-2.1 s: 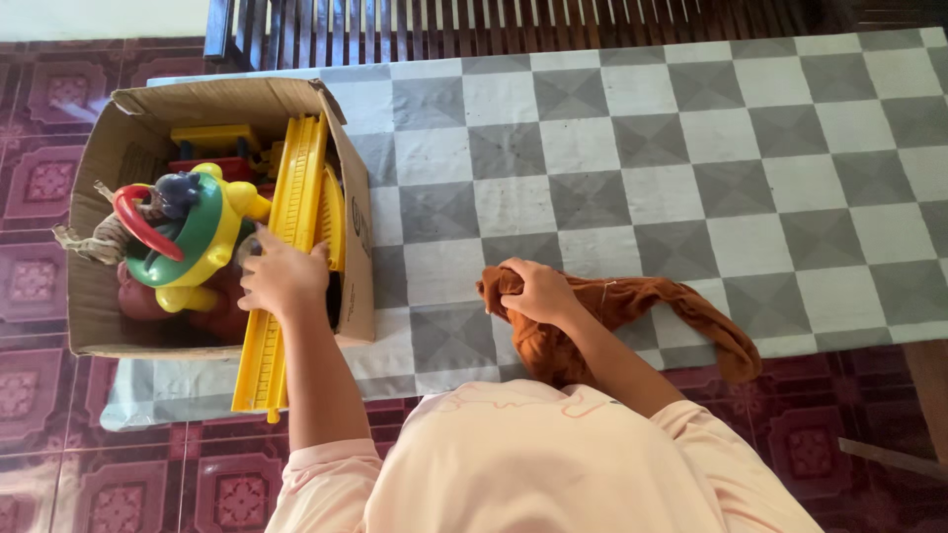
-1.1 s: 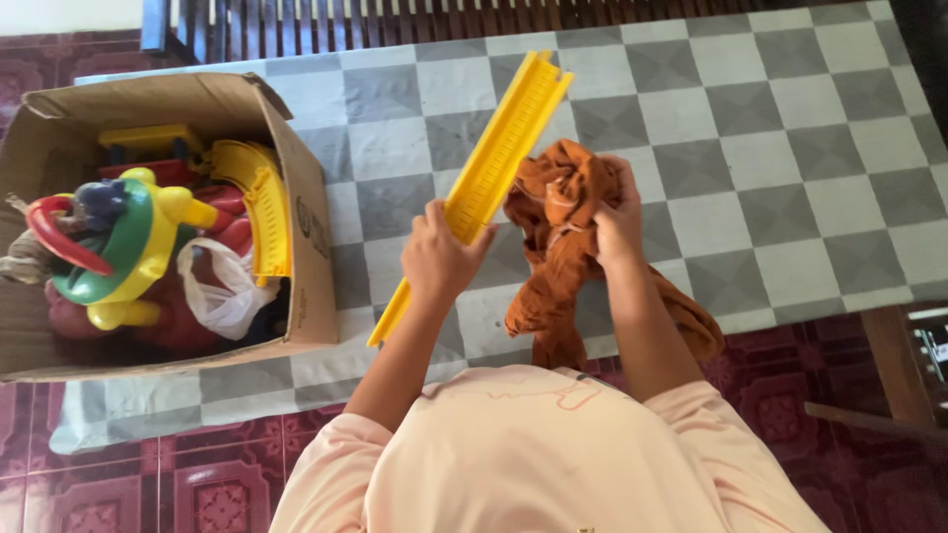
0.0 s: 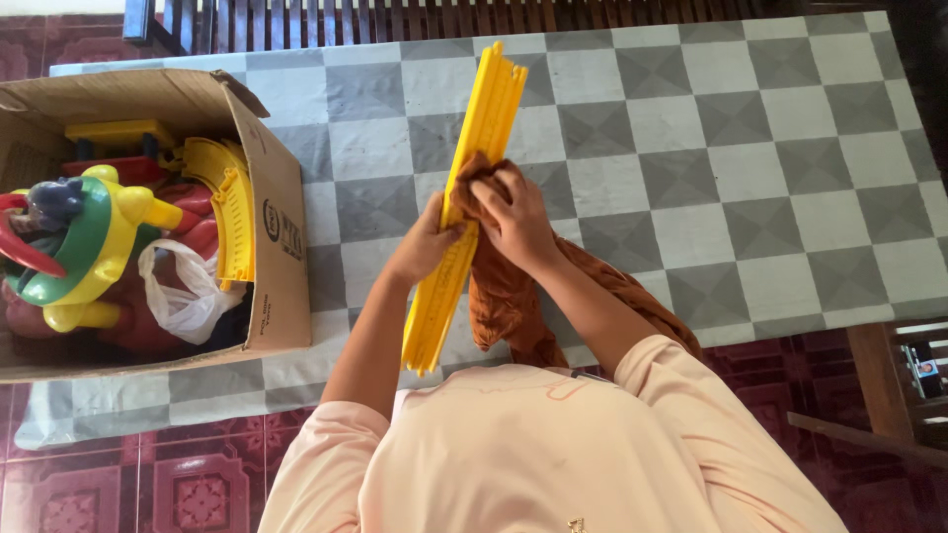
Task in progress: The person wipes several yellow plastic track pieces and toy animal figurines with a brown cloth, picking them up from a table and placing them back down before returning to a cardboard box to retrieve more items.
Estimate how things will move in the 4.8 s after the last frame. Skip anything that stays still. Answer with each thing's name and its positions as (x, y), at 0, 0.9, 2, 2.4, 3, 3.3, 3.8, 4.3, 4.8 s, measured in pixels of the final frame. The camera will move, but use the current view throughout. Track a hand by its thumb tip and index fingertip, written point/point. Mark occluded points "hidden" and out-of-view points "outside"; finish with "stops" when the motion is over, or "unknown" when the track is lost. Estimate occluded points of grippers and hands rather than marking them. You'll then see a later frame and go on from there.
brown cloth: (521, 289) (531, 266) (525, 277) (549, 288) (523, 277) (519, 275) (521, 293) (521, 269) (520, 265)
straight yellow track piece: (437, 296) (422, 319) (423, 324) (418, 316) (426, 328) (432, 332) (428, 324) (432, 325) (438, 309)
straight yellow track piece: (486, 126) (493, 191) (487, 201) (489, 169) (480, 153) (497, 173) (495, 169) (497, 164) (507, 151)
left hand: (465, 226)/(463, 196) (469, 262)/(466, 239) (475, 289)/(450, 251) (464, 274)/(442, 225) (432, 223)/(476, 237) (439, 238)/(489, 264) (456, 231)/(480, 264) (470, 247)/(493, 263) (450, 215)/(482, 245)
right hand: (483, 209)/(478, 184) (515, 168)/(521, 141) (506, 175)/(515, 149) (469, 219)/(469, 196) (471, 226)/(485, 191) (528, 160)/(545, 129) (488, 192)/(499, 170) (522, 167)/(546, 148) (520, 164)/(548, 144)

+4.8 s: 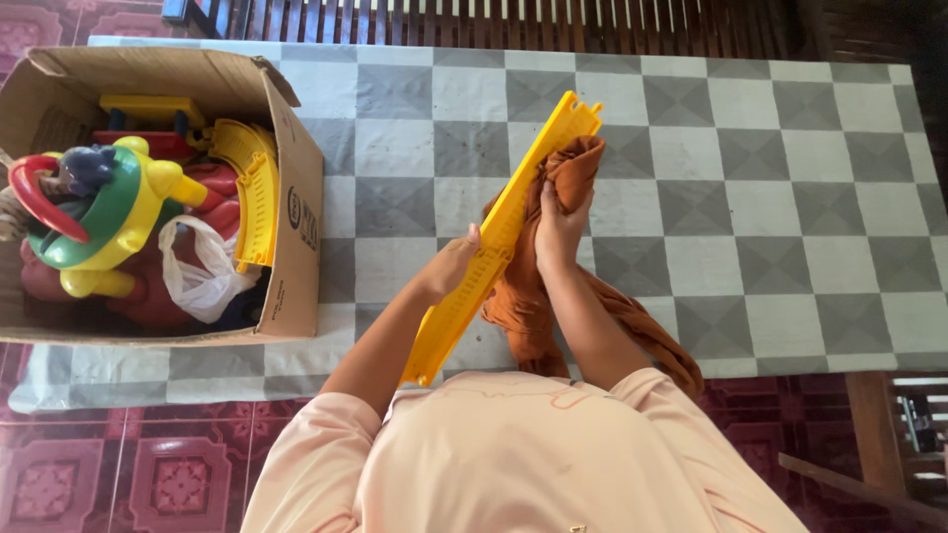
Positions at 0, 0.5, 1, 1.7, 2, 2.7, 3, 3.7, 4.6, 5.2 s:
brown cloth: (536, 281) (551, 295) (557, 294) (572, 300) (537, 311) (540, 319) (541, 317) (555, 296) (567, 315) (620, 304)
straight yellow track piece: (453, 315) (464, 281) (470, 281) (449, 237) (466, 237) (470, 220) (467, 222) (468, 238) (451, 252) (461, 276)
straight yellow track piece: (536, 170) (477, 94) (467, 96) (422, 75) (420, 76) (417, 81) (426, 79) (443, 89) (460, 98) (540, 120)
left hand: (475, 225)/(502, 258) (442, 188)/(485, 199) (438, 178)/(486, 190) (405, 149)/(454, 157) (411, 149)/(459, 151) (447, 149)/(452, 144) (457, 160)/(455, 142) (451, 174)/(465, 165) (456, 187)/(468, 180) (494, 218)/(500, 222)
right hand: (548, 184)/(576, 168) (458, 291)/(474, 252) (471, 281)/(464, 251) (487, 327)/(465, 299) (505, 243)/(490, 218) (500, 278)/(503, 247) (510, 254)/(516, 234) (476, 331)/(476, 313) (568, 304)/(567, 288) (572, 193)/(543, 189)

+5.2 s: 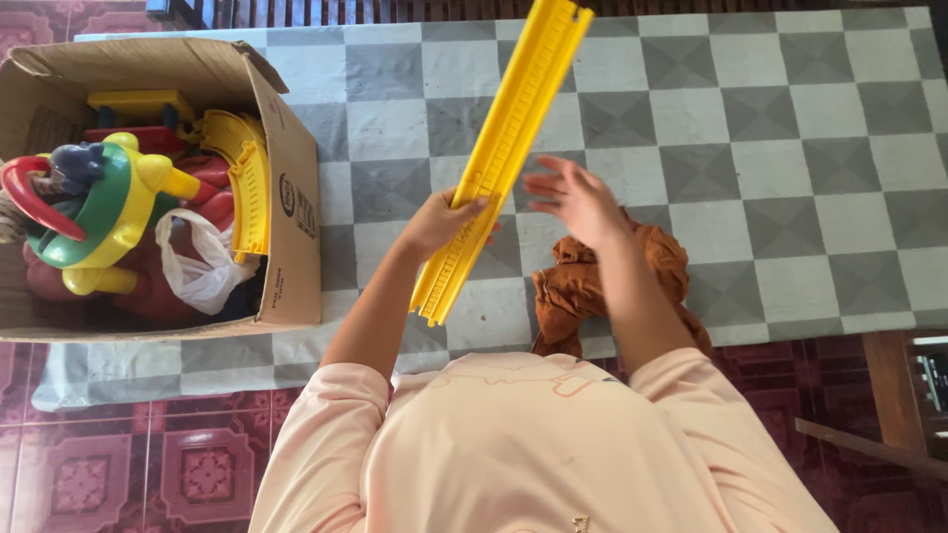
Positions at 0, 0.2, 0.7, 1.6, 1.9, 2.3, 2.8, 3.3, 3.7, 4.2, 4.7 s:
straight yellow track piece: (529, 92) (531, 98) (504, 97) (508, 95) (532, 84) (529, 76) (515, 66) (516, 91) (535, 90) (531, 100) (468, 196)
left hand: (486, 198)/(494, 201) (490, 215)/(496, 214) (490, 215)/(492, 213) (495, 213)/(496, 216) (500, 213)/(501, 218) (504, 216)/(500, 219) (505, 215)/(505, 218) (505, 223)/(492, 217) (505, 222)/(490, 211) (489, 198)/(490, 202) (439, 194)/(444, 194)
right hand: (565, 167)/(536, 165) (531, 146)/(508, 155) (525, 151)/(511, 153) (517, 165)/(521, 151) (524, 161)/(531, 146) (529, 160)/(532, 149) (526, 168)/(529, 156) (532, 166)/(534, 154) (534, 174)/(535, 159) (533, 164)/(537, 154) (503, 252)/(516, 236)

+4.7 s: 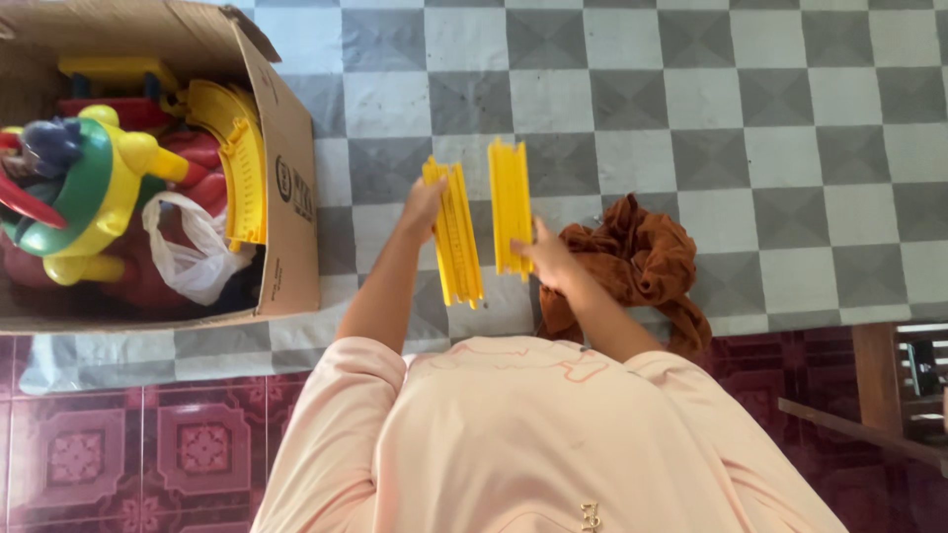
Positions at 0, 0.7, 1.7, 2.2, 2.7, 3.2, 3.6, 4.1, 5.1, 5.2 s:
brown cloth: (625, 266) (631, 265) (597, 253) (580, 252) (577, 254) (574, 252) (569, 242) (557, 264) (575, 275) (572, 271)
straight yellow track piece: (453, 234) (461, 235) (450, 254) (468, 235) (489, 243) (496, 247) (489, 238) (450, 180) (450, 167) (469, 181)
left hand: (444, 172)/(449, 173) (459, 197)/(447, 194) (501, 217)/(498, 212) (506, 195)/(497, 187) (511, 186)/(500, 187) (512, 188)/(517, 194) (495, 177)/(510, 187) (429, 127)/(444, 128) (399, 140)/(464, 131) (427, 144)/(491, 153)
right hand: (511, 235)/(523, 217) (552, 259)/(569, 229) (523, 206)/(522, 178) (556, 182)/(536, 174) (557, 162)/(541, 154) (580, 168)/(562, 164) (601, 159)/(596, 145) (459, 262)/(469, 197) (513, 246)/(499, 231) (544, 214)/(541, 199)

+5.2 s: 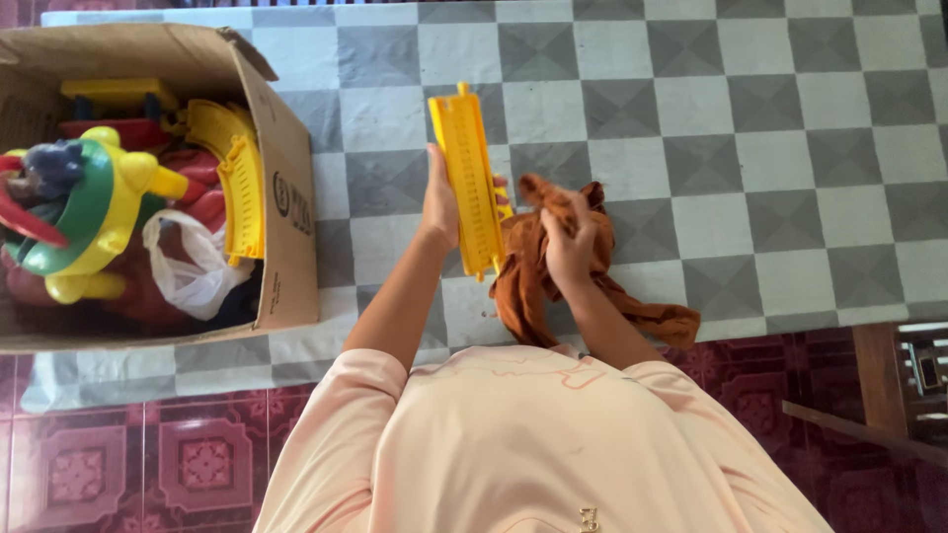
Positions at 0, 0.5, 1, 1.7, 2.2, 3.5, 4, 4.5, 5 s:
brown cloth: (570, 266) (589, 267) (596, 259) (597, 264) (588, 269) (582, 266) (592, 264) (583, 267) (705, 265)
straight yellow track piece: (468, 182) (510, 215) (518, 220) (518, 225) (477, 172) (513, 182) (518, 181) (461, 173) (458, 210)
left hand: (426, 146)/(490, 155) (477, 176)/(514, 181) (489, 179)/(528, 192) (495, 185)/(529, 196) (435, 149)/(485, 157) (507, 187)/(508, 175) (499, 190)/(509, 183) (453, 173)/(452, 163) (453, 202)/(451, 198)
right hand: (543, 214)/(540, 199) (504, 230)/(500, 191) (536, 190)/(541, 150) (539, 200)/(541, 160) (498, 272)/(481, 250) (561, 200)/(565, 192) (509, 231)/(518, 197) (508, 265)/(510, 257) (856, 225)/(865, 236)

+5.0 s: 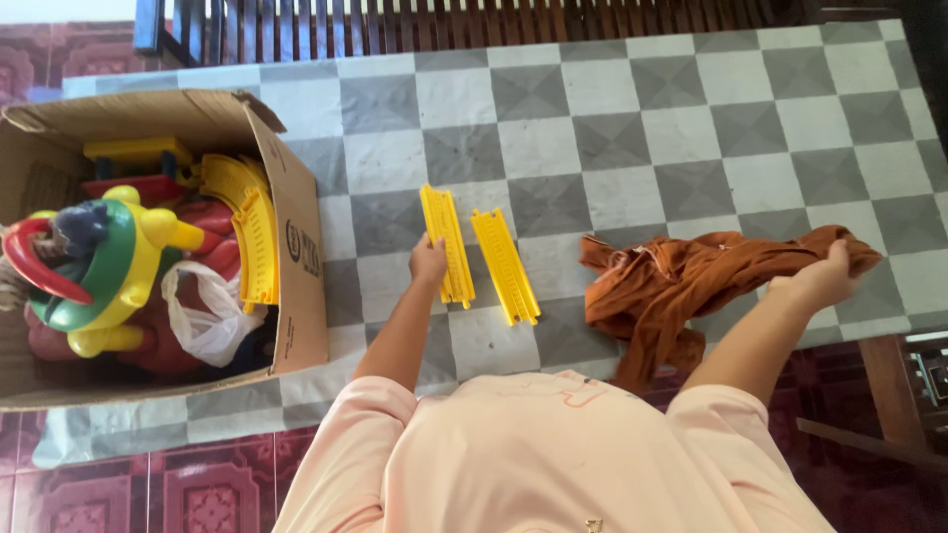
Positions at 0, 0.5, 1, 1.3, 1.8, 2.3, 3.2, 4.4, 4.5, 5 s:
brown cloth: (689, 284) (626, 293) (613, 297) (605, 289) (591, 284) (588, 278) (554, 276) (556, 287) (553, 287) (530, 282)
straight yellow track piece: (505, 266) (505, 266) (523, 249) (502, 225) (520, 258) (512, 272) (497, 262) (439, 296) (425, 267) (415, 287)
left hand: (443, 237)/(441, 233) (445, 256)/(421, 236) (487, 251)/(460, 240) (463, 219)/(513, 235) (479, 235)/(523, 242) (476, 236)/(517, 258) (485, 223)/(492, 222) (435, 208)/(496, 218) (408, 206)/(460, 195) (417, 196)/(472, 196)
right hand: (825, 238)/(837, 249) (527, 269)/(527, 255) (494, 295)/(535, 247) (492, 291)/(506, 247) (515, 218)/(525, 193) (521, 204)/(521, 173) (548, 179)/(527, 156) (479, 271)/(465, 246) (471, 305)/(465, 287) (510, 219)/(502, 203)

